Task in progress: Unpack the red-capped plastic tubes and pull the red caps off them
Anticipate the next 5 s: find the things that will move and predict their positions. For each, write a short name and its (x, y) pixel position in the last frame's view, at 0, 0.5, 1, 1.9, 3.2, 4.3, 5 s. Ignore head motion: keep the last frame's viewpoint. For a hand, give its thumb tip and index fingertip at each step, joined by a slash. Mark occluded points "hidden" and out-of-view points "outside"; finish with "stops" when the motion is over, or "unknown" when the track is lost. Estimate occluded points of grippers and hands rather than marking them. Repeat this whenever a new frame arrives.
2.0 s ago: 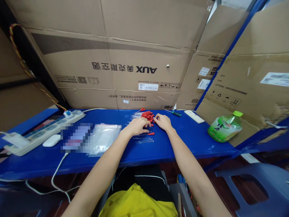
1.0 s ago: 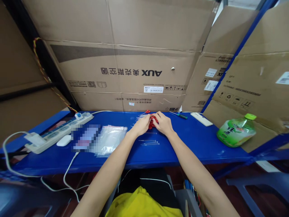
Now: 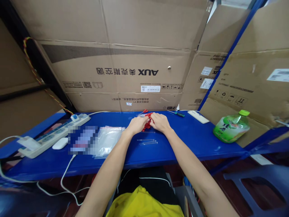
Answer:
clear plastic tube: (148, 118) (149, 118) (150, 117) (150, 135) (148, 133) hidden hidden
clear plastic tube: hidden hidden hidden hidden (140, 123) (147, 119) (149, 119)
left hand: (148, 120)/(147, 123) (149, 119)/(149, 121) (149, 118)/(149, 121) (150, 136)/(150, 135) (142, 124)/(142, 123) (147, 120)/(147, 122) (148, 119)/(147, 123)
right hand: (152, 120)/(151, 120) (154, 118)/(153, 118) (158, 115)/(158, 115) (161, 119)/(162, 120) (163, 115)/(161, 117) (149, 120)/(149, 120) (154, 117)/(153, 115)

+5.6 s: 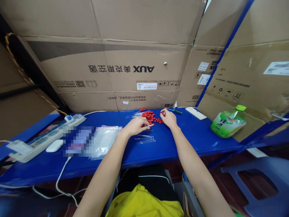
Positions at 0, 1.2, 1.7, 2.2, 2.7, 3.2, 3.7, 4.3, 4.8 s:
clear plastic tube: hidden (136, 127) (137, 125) (143, 118) (144, 118) (145, 117) (146, 117) (146, 116) (138, 114)
left hand: (150, 128)/(150, 128) (136, 130)/(137, 128) (138, 127)/(138, 126) (143, 120)/(146, 121) (144, 119)/(144, 122) (146, 118)/(146, 121) (146, 117)/(148, 119) (147, 116)/(148, 119) (139, 112)/(139, 116)
right hand: (161, 114)/(161, 113) (161, 113)/(159, 114) (160, 113)/(159, 114) (146, 120)/(145, 117) (146, 120)/(147, 120) (148, 119)/(148, 118) (149, 119)/(150, 117) (149, 118)/(151, 115) (164, 112)/(164, 112)

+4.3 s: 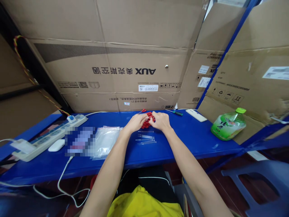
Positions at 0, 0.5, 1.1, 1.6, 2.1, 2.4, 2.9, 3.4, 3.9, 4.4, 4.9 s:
clear plastic tube: (148, 117) (140, 115) hidden hidden hidden hidden hidden hidden hidden hidden hidden
clear plastic tube: hidden hidden (147, 117) (148, 117) (148, 116) (149, 116) (150, 116) (143, 115) (149, 130) (148, 133) hidden
small red cap: hidden hidden (150, 117) (150, 117) (151, 116) (151, 116) (153, 115) (163, 110) hidden hidden hidden
left hand: (149, 117)/(149, 120) (140, 113)/(140, 117) (148, 119)/(150, 119) (148, 121)/(148, 121) (148, 120)/(149, 121) (149, 119)/(149, 120) (150, 118)/(150, 120) (145, 116)/(145, 118) (149, 132)/(149, 131) (148, 134)/(148, 134) (137, 123)/(139, 123)
right hand: (150, 119)/(153, 116) (165, 113)/(165, 113) (150, 119)/(151, 119) (150, 120)/(151, 119) (152, 119)/(152, 118) (152, 118)/(153, 118) (153, 117)/(154, 117) (165, 112)/(164, 110) (157, 120)/(159, 118) (156, 121)/(159, 118) (144, 127)/(145, 123)

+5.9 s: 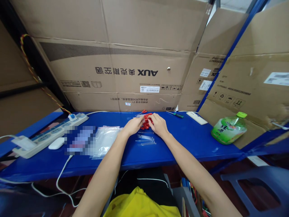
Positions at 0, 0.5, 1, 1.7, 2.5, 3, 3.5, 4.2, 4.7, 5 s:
clear plastic tube: (144, 119) (146, 121) (147, 120) (148, 119) (149, 119) (148, 125) (149, 133) hidden hidden hidden
small red cap: (148, 119) (148, 120) (150, 119) (152, 118) (154, 117) (164, 115) hidden hidden hidden hidden
left hand: (144, 121)/(145, 122) (146, 123)/(146, 125) (148, 121)/(147, 125) (149, 120)/(148, 125) (148, 119)/(147, 124) (150, 126)/(149, 127) (149, 135)/(150, 133) (139, 126)/(140, 125) (138, 130)/(138, 128) (140, 126)/(141, 127)
right hand: (149, 120)/(148, 119) (148, 123)/(148, 122) (150, 121)/(151, 121) (151, 120)/(152, 120) (160, 116)/(160, 115) (163, 116)/(162, 112) (164, 121)/(164, 121) (167, 118)/(165, 118) (165, 116)/(163, 117) (163, 116)/(161, 116)

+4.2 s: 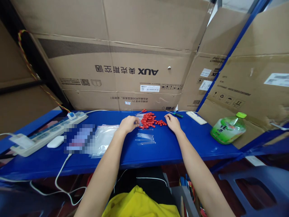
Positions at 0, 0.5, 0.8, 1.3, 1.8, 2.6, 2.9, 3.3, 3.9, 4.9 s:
clear plastic tube: (137, 125) (138, 127) (140, 125) (146, 122) (147, 123) (149, 122) (149, 122) (146, 123) hidden hidden
left hand: (139, 125)/(140, 124) (138, 129)/(138, 128) (139, 126)/(140, 126) (147, 122)/(147, 124) (148, 124)/(147, 127) (150, 123)/(148, 127) (151, 122)/(148, 127) (148, 122)/(146, 126) (149, 123)/(148, 125) (144, 119)/(143, 123)
right hand: (167, 117)/(164, 118) (164, 115)/(162, 116) (163, 115)/(161, 115) (148, 123)/(149, 122) (150, 123)/(150, 123) (152, 123)/(153, 122) (153, 122)/(154, 122) (163, 117)/(162, 117) (152, 123)/(152, 123) (168, 116)/(167, 116)

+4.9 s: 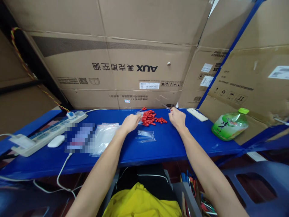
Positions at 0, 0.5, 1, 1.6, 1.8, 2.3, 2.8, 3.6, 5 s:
left hand: (143, 117)/(142, 121) (152, 119)/(153, 117) (149, 121)/(151, 121) (151, 121)/(150, 123) (151, 122)/(150, 124) (151, 121)/(150, 124) (152, 122)/(151, 125) (153, 122)/(151, 125) (147, 111)/(148, 114)
right hand: (168, 114)/(167, 114) (153, 119)/(154, 118) (154, 119)/(155, 118) (153, 121)/(154, 120) (153, 122)/(155, 120) (154, 121)/(156, 118) (155, 121)/(157, 119) (156, 121)/(158, 119) (147, 114)/(149, 114)

